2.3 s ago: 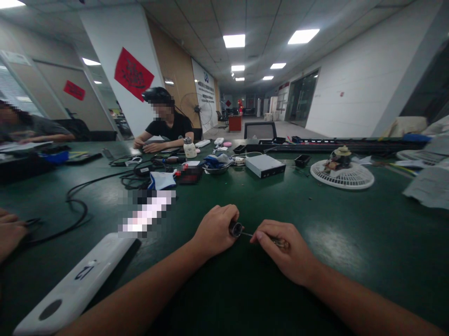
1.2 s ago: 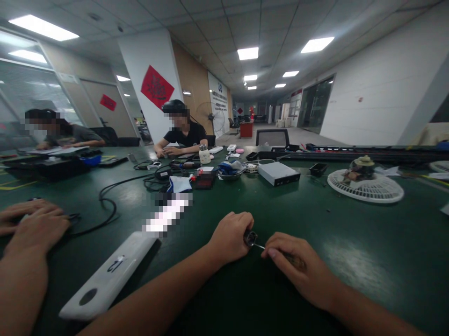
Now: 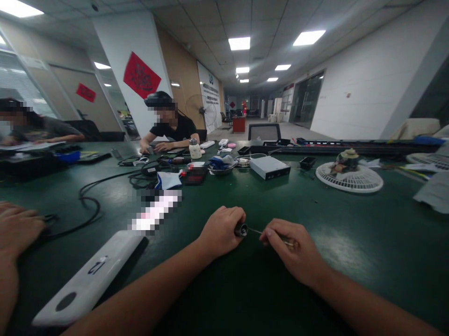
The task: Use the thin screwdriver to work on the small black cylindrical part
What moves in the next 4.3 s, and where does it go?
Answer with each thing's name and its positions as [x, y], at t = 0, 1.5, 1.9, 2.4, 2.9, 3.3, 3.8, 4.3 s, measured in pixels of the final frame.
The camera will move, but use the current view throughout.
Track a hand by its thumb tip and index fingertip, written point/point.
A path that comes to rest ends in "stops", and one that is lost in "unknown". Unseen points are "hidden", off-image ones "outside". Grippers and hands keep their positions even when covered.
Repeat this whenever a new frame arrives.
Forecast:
thin screwdriver with amber handle: [272, 237] [272, 228] [275, 224] [274, 221] [274, 240] [276, 242] [272, 221] [263, 221]
small black cylindrical part: [241, 229] [241, 223] [247, 233] [249, 235] [240, 228] [241, 232] [243, 228] [248, 227]
left hand: [239, 231]/[241, 226] [237, 231]/[242, 223] [248, 240]/[250, 229] [249, 240]/[254, 232] [240, 228]/[239, 224] [239, 230]/[241, 227] [244, 233]/[244, 225] [251, 238]/[253, 222]
right hand: [266, 232]/[263, 244] [264, 240]/[264, 239] [264, 237]/[269, 237] [262, 232]/[263, 230] [270, 232]/[258, 242] [270, 232]/[262, 247] [260, 230]/[260, 230] [249, 232]/[257, 225]

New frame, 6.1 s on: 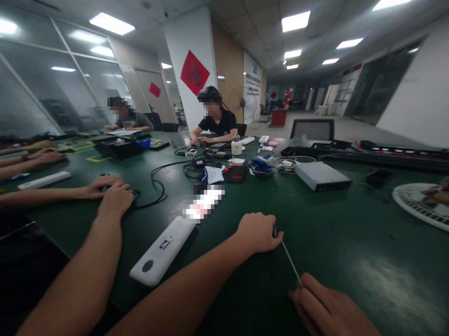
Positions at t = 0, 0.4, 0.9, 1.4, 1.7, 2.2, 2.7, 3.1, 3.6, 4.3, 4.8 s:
thin screwdriver with amber handle: [301, 283] [316, 238] [323, 236] [326, 237] [320, 242] [331, 257] [329, 263] [328, 262] [330, 260] [328, 255] [327, 255]
small black cylindrical part: [274, 230] [273, 230] [281, 237] [293, 247] [293, 248] [285, 239] stops
left hand: [284, 235]/[271, 230] [284, 237]/[271, 231] [285, 250]/[286, 236] [298, 258]/[300, 247] [296, 258]/[300, 246] [285, 244]/[286, 235] [290, 244]/[290, 238] [297, 248]/[286, 242] [294, 245]/[283, 241] [289, 246]/[283, 241] [289, 245]/[282, 240]
right hand: [300, 287]/[292, 291] [301, 246]/[309, 251] [308, 253]/[319, 255] [308, 248]/[318, 248] [305, 250]/[310, 251] [336, 243]/[320, 259] [324, 246]/[314, 264] [323, 249]/[313, 266] [325, 244]/[315, 263] [323, 245]/[312, 258] [323, 244]/[312, 258]

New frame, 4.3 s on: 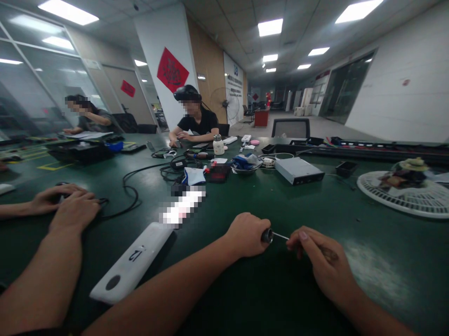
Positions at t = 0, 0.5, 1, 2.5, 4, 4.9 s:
thin screwdriver with amber handle: [302, 245] [302, 245] [300, 245] [299, 238] [303, 229] [307, 229]
tiny round silver disc: hidden hidden hidden hidden [284, 236] [274, 232]
left hand: [270, 241]/[264, 237] [270, 240]/[263, 236] [268, 238]/[264, 236] [266, 233]/[264, 230] [279, 243]/[273, 235] [276, 239]/[274, 230]
right hand: [298, 235]/[289, 249] [298, 235]/[289, 250] [297, 234]/[287, 250] [295, 229]/[283, 238] [289, 240]/[297, 240] [302, 227]/[289, 223]

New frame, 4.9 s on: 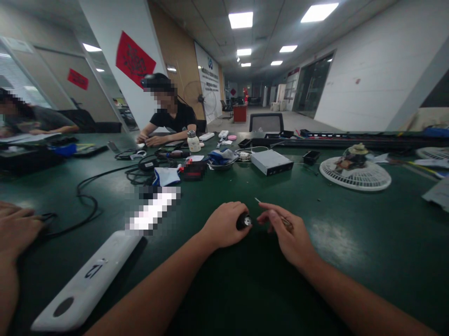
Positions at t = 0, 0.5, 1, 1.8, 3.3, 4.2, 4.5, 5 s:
thin screwdriver with amber handle: [274, 214] [274, 226] [274, 229] [272, 229] stops
right hand: [269, 213]/[259, 211] [268, 215]/[258, 225] [268, 219]/[258, 232] [263, 221]/[254, 230] [261, 227]/[255, 240] stops

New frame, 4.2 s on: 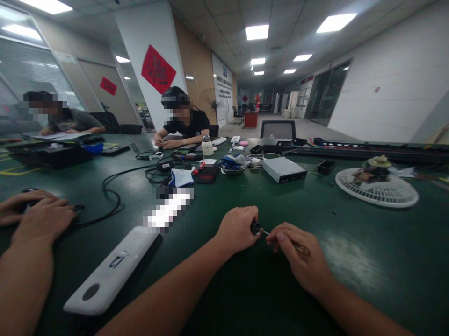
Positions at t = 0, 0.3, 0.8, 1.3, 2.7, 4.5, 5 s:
tiny round silver disc: [258, 229] hidden hidden hidden [260, 228] [267, 244] [267, 244]

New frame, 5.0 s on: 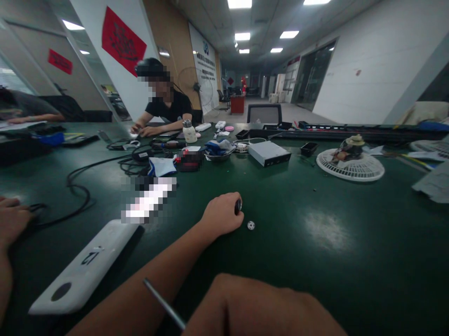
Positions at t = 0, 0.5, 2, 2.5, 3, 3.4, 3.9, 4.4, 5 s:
thin screwdriver with amber handle: hidden [280, 192] [271, 201] [267, 217] [272, 215] [267, 220] [269, 217] [271, 215] [267, 221]
tiny round silver disc: [251, 225] [251, 225] [247, 211] [246, 210] hidden hidden hidden hidden hidden
left hand: [237, 212]/[239, 208] [238, 213]/[238, 208] [247, 214]/[242, 206] [244, 211]/[240, 206] stops

